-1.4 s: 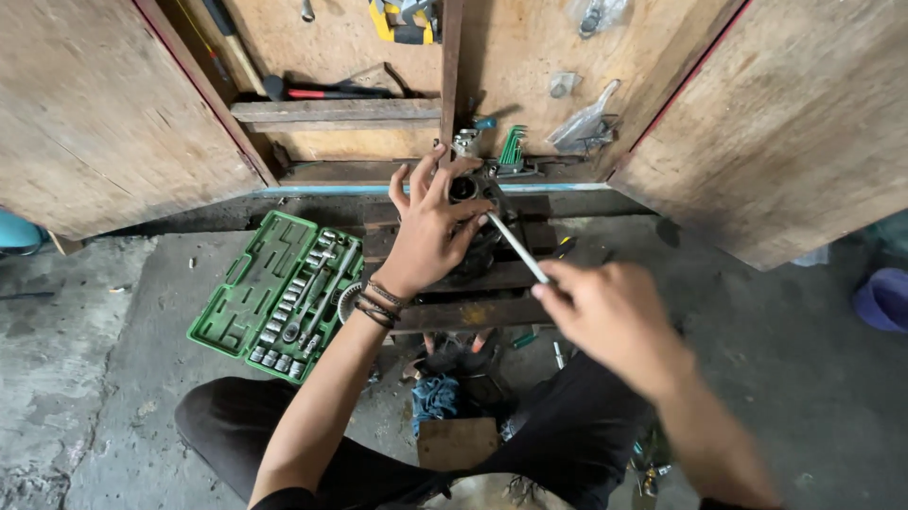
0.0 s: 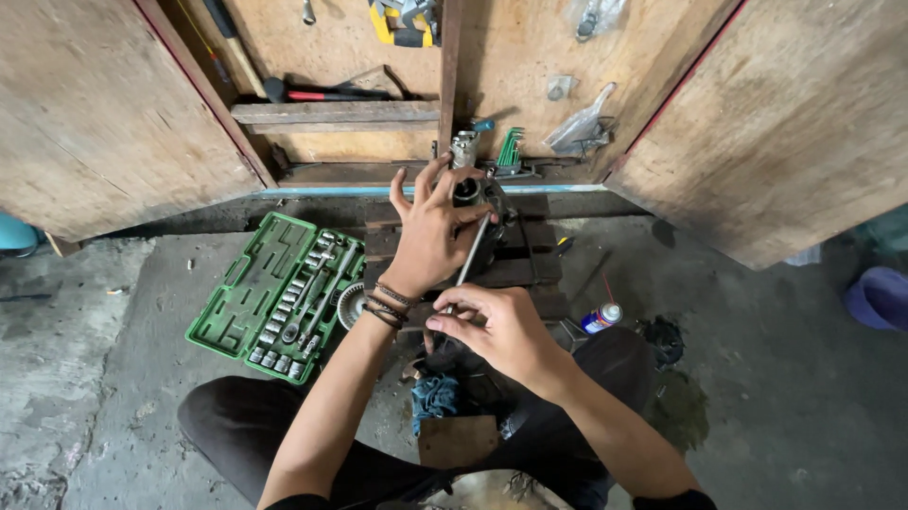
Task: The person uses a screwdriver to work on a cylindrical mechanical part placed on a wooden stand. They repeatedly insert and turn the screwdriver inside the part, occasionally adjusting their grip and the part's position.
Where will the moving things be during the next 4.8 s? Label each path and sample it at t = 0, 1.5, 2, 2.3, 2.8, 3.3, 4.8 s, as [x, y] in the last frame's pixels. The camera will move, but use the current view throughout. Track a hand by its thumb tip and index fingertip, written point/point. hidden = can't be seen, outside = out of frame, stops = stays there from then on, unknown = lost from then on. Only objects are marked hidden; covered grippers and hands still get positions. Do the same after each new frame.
long silver metal wrench: [470, 261] [474, 181] [510, 175] [546, 215] [509, 267] [484, 267] [496, 278]
right hand: [436, 325]/[436, 311] [462, 123]/[454, 115] [538, 153]/[536, 138] [591, 227]/[586, 219] [510, 319]/[509, 314] [460, 331]/[468, 315] [489, 344]/[480, 337]

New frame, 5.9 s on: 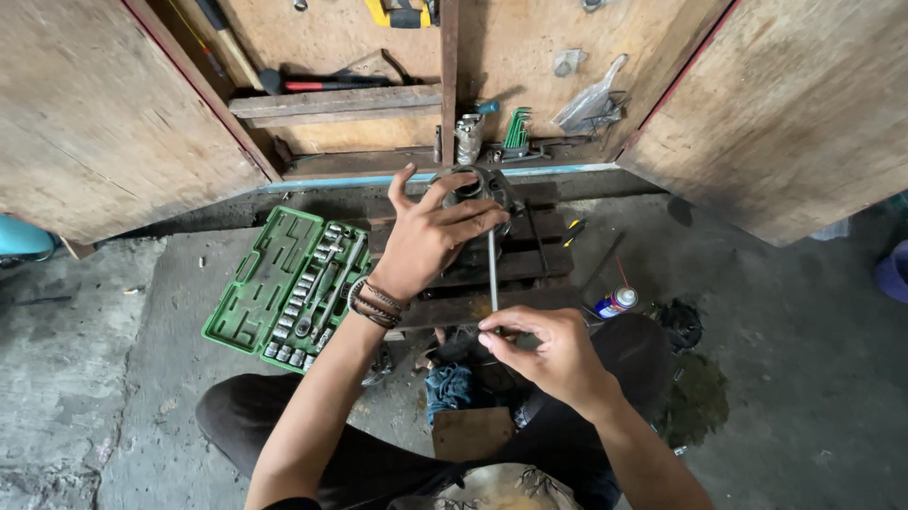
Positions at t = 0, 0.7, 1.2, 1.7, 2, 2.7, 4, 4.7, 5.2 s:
long silver metal wrench: [492, 275] [512, 280] [543, 302] [536, 250] [534, 237] [506, 256] [471, 166] [478, 167] [488, 151]
left hand: [488, 219]/[504, 218] [461, 229]/[493, 231] [495, 291]/[508, 277] [505, 228]/[504, 218] [503, 209]/[507, 201] [488, 210]/[496, 211] [483, 203]/[487, 191] [489, 210]/[490, 193] [484, 191]/[489, 175]
right hand: [489, 338]/[484, 327] [511, 332]/[515, 325] [579, 326]/[588, 312] [564, 265]/[557, 254] [554, 260]/[551, 245] [507, 285]/[508, 264] [461, 135]/[444, 127] [490, 133]/[455, 116] [500, 122]/[483, 115]

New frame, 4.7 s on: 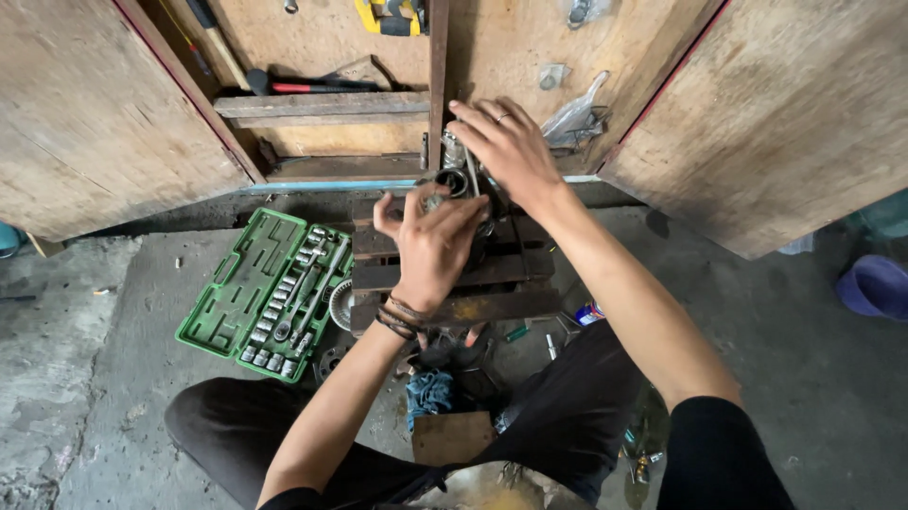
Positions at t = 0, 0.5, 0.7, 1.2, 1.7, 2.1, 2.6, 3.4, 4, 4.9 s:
long silver metal wrench: [471, 170] [482, 154] [520, 187] [480, 262] [466, 264] [453, 261] [440, 259] [490, 267] [534, 204] [463, 162]
left hand: [483, 212]/[485, 195] [480, 192]/[484, 176] [477, 203]/[482, 183] [480, 209]/[485, 210] [477, 209]/[483, 214] [480, 211]/[484, 213] [480, 209]/[487, 213] [478, 220]/[489, 210] [480, 213]/[484, 207] [476, 208]/[476, 190]
right hand: [483, 138]/[450, 120] [494, 127]/[477, 119] [554, 185]/[552, 175] [469, 316]/[464, 310] [437, 321]/[439, 310] [414, 317]/[419, 305] [392, 309]/[401, 300] [485, 325]/[483, 316] [582, 196]/[578, 189] [457, 114]/[448, 106]

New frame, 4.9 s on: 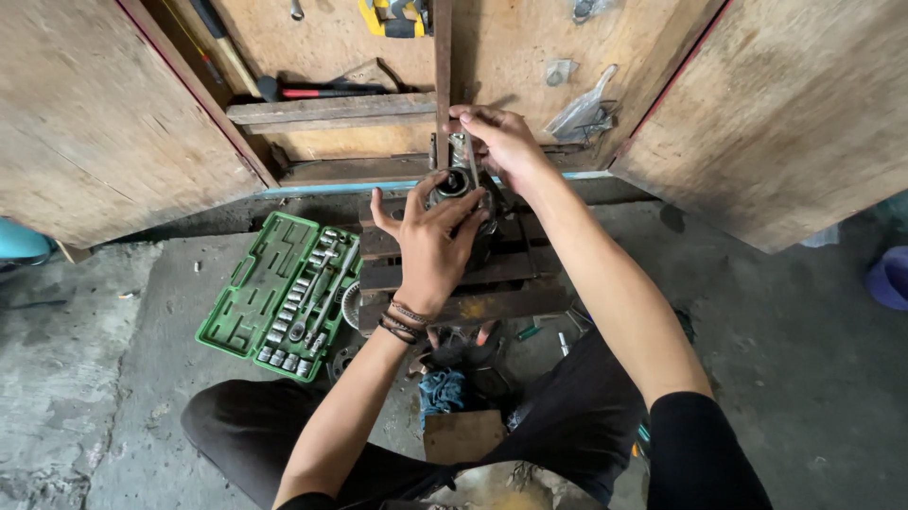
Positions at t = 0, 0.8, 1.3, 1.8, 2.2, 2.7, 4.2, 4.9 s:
long silver metal wrench: [472, 163] [523, 254] [511, 263] [496, 269] [537, 196] [475, 165] [495, 269] [532, 245]
left hand: [484, 209]/[484, 191] [488, 214]/[495, 207] [486, 217]/[497, 214] [478, 222]/[494, 214] [487, 216]/[495, 203] [485, 213]/[490, 195] [483, 218]/[499, 212] [483, 219]/[495, 211]
right hand: [465, 116]/[456, 108] [542, 297]/[560, 290] [518, 314]/[531, 305] [490, 326]/[499, 313] [584, 181]/[582, 176] [464, 119]/[455, 105] [486, 329]/[502, 326] [561, 269]/[566, 267]

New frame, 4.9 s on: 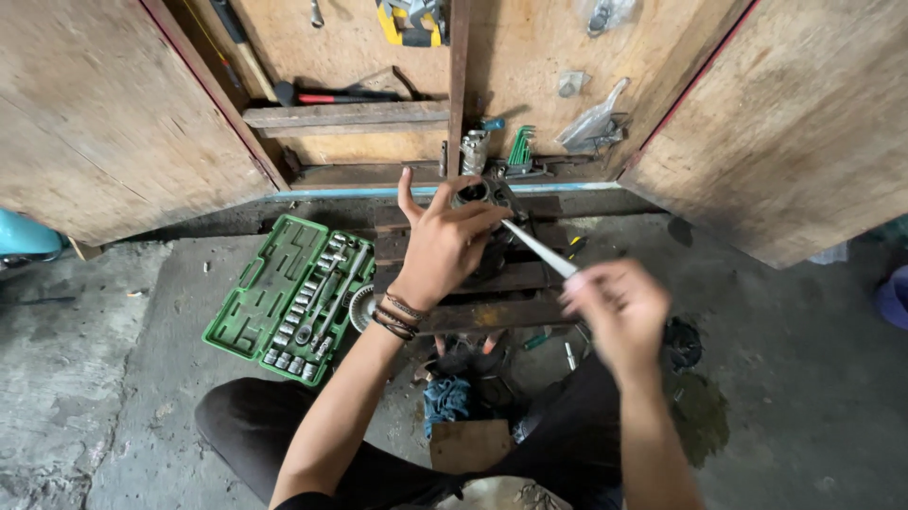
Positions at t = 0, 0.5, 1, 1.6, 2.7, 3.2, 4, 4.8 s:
long silver metal wrench: [541, 251] [505, 170] [488, 169] [476, 169] [524, 270] [509, 278] [554, 240] [514, 165]
right hand: [569, 275]/[575, 273] [505, 131]/[504, 122] [480, 123]/[475, 117] [462, 123]/[459, 119] [527, 315]/[553, 319] [494, 331]/[517, 330] [609, 256]/[606, 268] [519, 122]/[515, 110]

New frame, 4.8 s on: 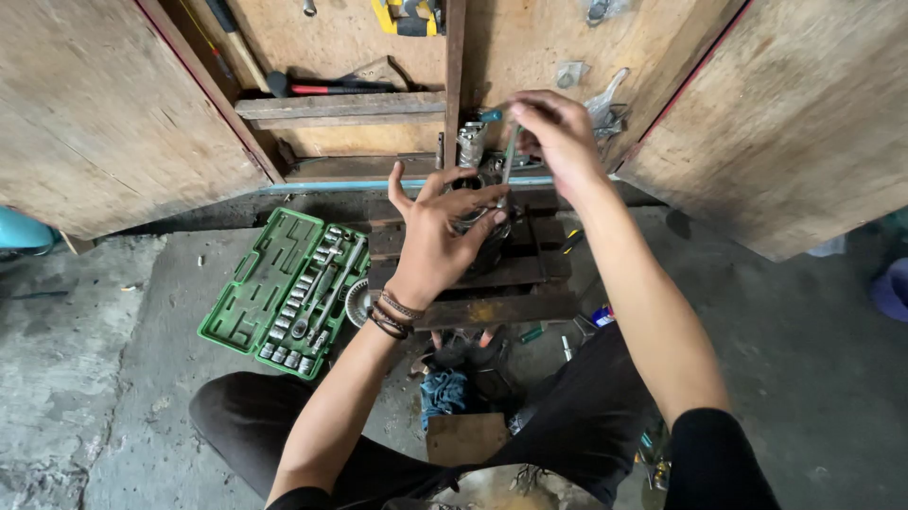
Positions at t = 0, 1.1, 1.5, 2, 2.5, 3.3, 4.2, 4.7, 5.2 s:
long silver metal wrench: [509, 154] [516, 266] [515, 266] [485, 269] [546, 205] [483, 156] [548, 216] [514, 265] [539, 252]
left hand: [504, 217]/[508, 191] [495, 215]/[503, 214] [493, 218]/[502, 214] [489, 219]/[499, 210] [494, 217]/[500, 204] [495, 212]/[500, 191] [494, 208]/[502, 199] [491, 215]/[502, 212] [491, 218]/[500, 209]
right hand: [514, 111]/[510, 98] [518, 321]/[538, 320] [520, 323]/[539, 324] [466, 325]/[484, 323] [602, 192]/[600, 197] [467, 108]/[461, 105] [590, 227]/[615, 230] [517, 324]/[534, 319] [562, 291]/[572, 295]

